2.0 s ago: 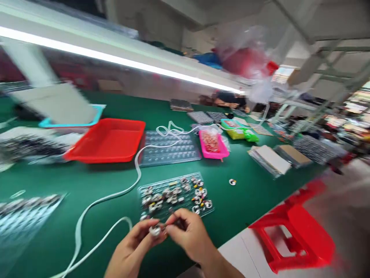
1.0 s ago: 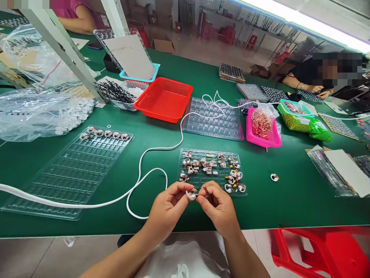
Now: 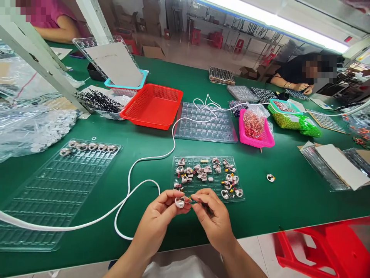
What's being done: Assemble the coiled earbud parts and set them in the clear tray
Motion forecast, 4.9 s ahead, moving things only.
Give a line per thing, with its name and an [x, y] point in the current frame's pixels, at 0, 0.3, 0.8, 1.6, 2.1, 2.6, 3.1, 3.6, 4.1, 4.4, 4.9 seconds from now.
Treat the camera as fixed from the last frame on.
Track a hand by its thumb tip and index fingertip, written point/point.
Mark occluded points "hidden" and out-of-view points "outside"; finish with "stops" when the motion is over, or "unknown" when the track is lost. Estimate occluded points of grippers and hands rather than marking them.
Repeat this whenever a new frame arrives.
white earbud shell with wiring: [180, 203] [179, 206] [178, 206] [181, 211] [180, 210] [179, 209] [189, 218] [184, 213] [184, 213] [185, 212] [184, 216]
metal tweezers: [206, 208] [201, 205] [189, 227] [199, 209] [197, 215] [196, 209] [194, 206] [200, 218] [198, 216] [196, 214] [194, 212]
left hand: [184, 199]/[183, 196] [184, 202]/[184, 198] [183, 203]/[183, 198] [184, 209]/[181, 203] [182, 208]/[181, 202] [183, 208]/[181, 202] [182, 222]/[190, 209] [177, 217]/[185, 201] [178, 219]/[182, 202] [178, 217]/[182, 202] [183, 219]/[192, 215]
right hand: [196, 206]/[191, 198] [193, 207]/[189, 207] [194, 221]/[184, 219] [187, 217]/[188, 215] [187, 218]/[186, 218] [186, 213]/[186, 214] [186, 218]/[185, 216] [187, 226]/[191, 215] [189, 222]/[187, 219] [189, 220]/[187, 219] [185, 217]/[192, 223]

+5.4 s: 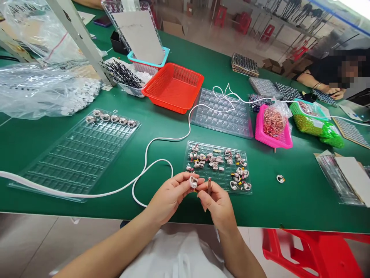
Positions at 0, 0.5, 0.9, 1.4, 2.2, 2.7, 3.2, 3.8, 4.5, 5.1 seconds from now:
white earbud shell with wiring: [194, 182] [194, 188] [193, 185] [194, 187] [196, 190] [197, 190] [195, 186] [195, 187] [194, 194] [197, 197]
metal tweezers: [209, 187] [209, 189] [204, 190] [209, 196] [213, 191] [208, 193] [213, 193] [211, 193] [209, 193] [214, 192]
left hand: [196, 179]/[199, 178] [199, 186]/[203, 186] [198, 184]/[202, 184] [196, 185]/[202, 184] [197, 186]/[198, 184] [198, 186]/[199, 184] [196, 181]/[197, 180] [199, 183]/[197, 180] [200, 193]/[200, 189] [200, 194]/[203, 194]
right hand: [201, 190]/[199, 193] [196, 194]/[194, 193] [193, 198]/[196, 201] [195, 200]/[197, 203] [203, 190]/[204, 197] [204, 191]/[202, 193] [208, 193]/[203, 189] [204, 189]/[198, 189] [202, 195]/[202, 198] [201, 198]/[201, 198]

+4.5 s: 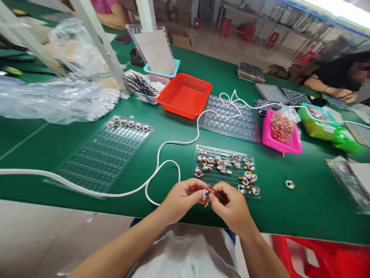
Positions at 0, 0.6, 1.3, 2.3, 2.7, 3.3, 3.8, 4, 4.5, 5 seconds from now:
metal tweezers: [219, 195] [223, 194] [221, 197] [217, 202] [217, 201] [215, 192] [213, 189] [213, 188] [212, 190] [216, 202]
left hand: [210, 194]/[211, 191] [210, 195]/[213, 195] [211, 195]/[209, 194] [210, 196]/[207, 196] [210, 199]/[204, 195] [208, 196]/[214, 194] [201, 197]/[205, 194] [199, 196]/[204, 194] [199, 197]/[203, 195] [203, 194]/[201, 192]
right hand: [212, 197]/[213, 200] [211, 199]/[212, 199] [210, 197]/[209, 200] [209, 202]/[204, 200] [208, 203]/[205, 202] [207, 197]/[208, 199] [206, 195]/[207, 196] [205, 193]/[207, 195] [207, 196]/[207, 198] [208, 199]/[203, 198]

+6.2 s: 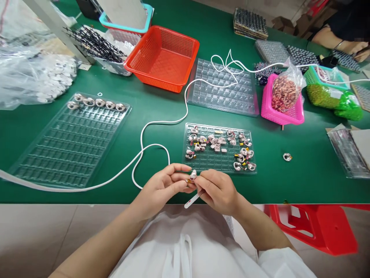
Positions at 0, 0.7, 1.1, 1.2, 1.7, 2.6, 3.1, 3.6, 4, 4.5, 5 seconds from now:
white earbud shell with wiring: [193, 175] [191, 179] [187, 175] [187, 176] [189, 176] [189, 176] [189, 177] [190, 178] [191, 180] [194, 182] [197, 185]
metal tweezers: [193, 199] [191, 199] [227, 188] [217, 195] [231, 193] [224, 192] [224, 193] [223, 187] [226, 175] [211, 177] [215, 176]
left hand: [190, 180]/[192, 172] [194, 182]/[194, 181] [190, 174]/[191, 176] [190, 174]/[190, 175] [192, 176]/[191, 174] [189, 177]/[191, 174] [190, 177]/[191, 173] [192, 178]/[193, 177] [194, 179]/[194, 178] [193, 180]/[199, 174] [195, 184]/[205, 177]
right hand: [199, 187]/[191, 183] [199, 189]/[191, 186] [217, 190]/[205, 182] [212, 193]/[203, 183] [220, 193]/[222, 186] [212, 192]/[211, 185] [210, 192]/[210, 186] [215, 187]/[213, 183] [216, 177]/[206, 175] [196, 182]/[199, 181] [199, 183]/[203, 182]

